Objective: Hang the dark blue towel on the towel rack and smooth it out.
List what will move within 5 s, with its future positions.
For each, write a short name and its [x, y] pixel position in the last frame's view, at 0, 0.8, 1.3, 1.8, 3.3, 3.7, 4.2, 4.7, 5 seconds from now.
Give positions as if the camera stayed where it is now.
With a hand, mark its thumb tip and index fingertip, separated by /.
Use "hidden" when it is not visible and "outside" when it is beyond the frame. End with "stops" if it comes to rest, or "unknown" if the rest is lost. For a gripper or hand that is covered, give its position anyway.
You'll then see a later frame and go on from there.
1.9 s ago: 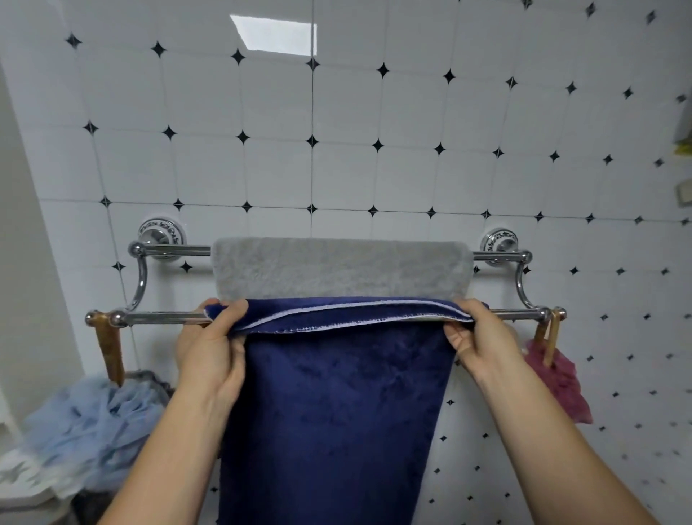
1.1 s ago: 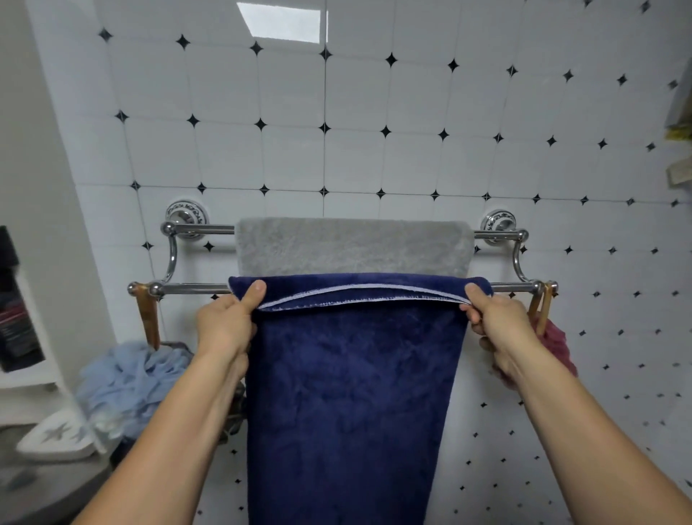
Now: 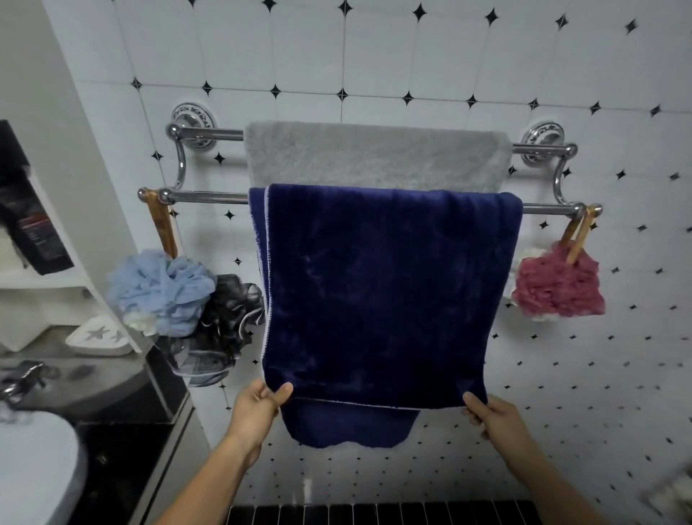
dark blue towel: [378, 308] [384, 306] [384, 307] [386, 334] [369, 315] [370, 309] [385, 316] [392, 325] [389, 312]
left hand: [291, 389]/[289, 386] [293, 211]/[278, 213] [282, 286]/[260, 306] [289, 335]/[264, 349] [266, 185]/[264, 204] [258, 202]/[261, 210] [270, 211]/[266, 211] [284, 179]/[267, 203] [251, 171]/[243, 186]
right hand: [465, 394]/[464, 416] [490, 238]/[486, 232] [484, 323]/[477, 305] [479, 342]/[474, 320] [495, 205]/[501, 206] [540, 212]/[535, 216] [530, 213]/[537, 208] [506, 218]/[496, 204] [536, 208]/[529, 206]

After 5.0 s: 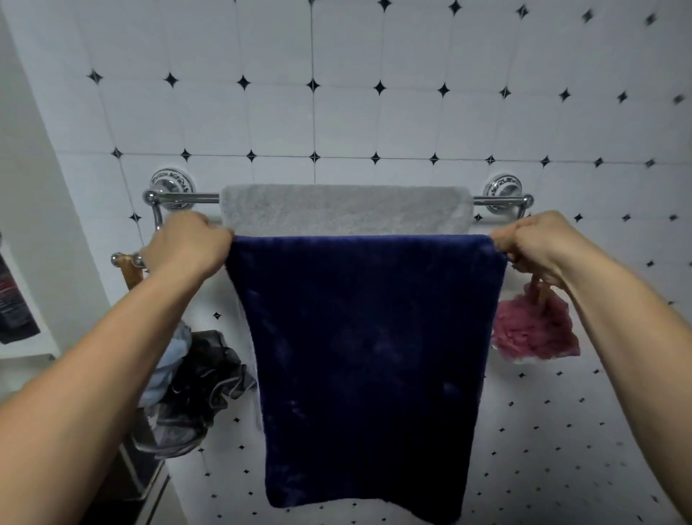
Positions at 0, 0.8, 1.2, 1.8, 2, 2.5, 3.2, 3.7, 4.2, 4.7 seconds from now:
dark blue towel: [368, 366] [356, 366] [361, 374] [362, 375] [361, 379] [356, 380] [371, 372] [364, 372] [356, 372] [365, 372]
left hand: [226, 232]/[218, 247] [238, 289]/[246, 279] [257, 280]/[261, 272] [265, 289]/[272, 281] [271, 280]/[272, 280] [269, 270]/[269, 267] [257, 292]/[269, 291] [250, 289]/[251, 294] [245, 294]/[256, 286] [237, 271]/[242, 284]
right hand: [501, 256]/[495, 254] [488, 249]/[484, 256] [479, 252]/[487, 259] [482, 253]/[499, 262] [484, 252]/[495, 262] [481, 251]/[492, 259] [484, 248]/[494, 255] [490, 243]/[498, 251] [487, 248]/[494, 256] [489, 239]/[494, 250]

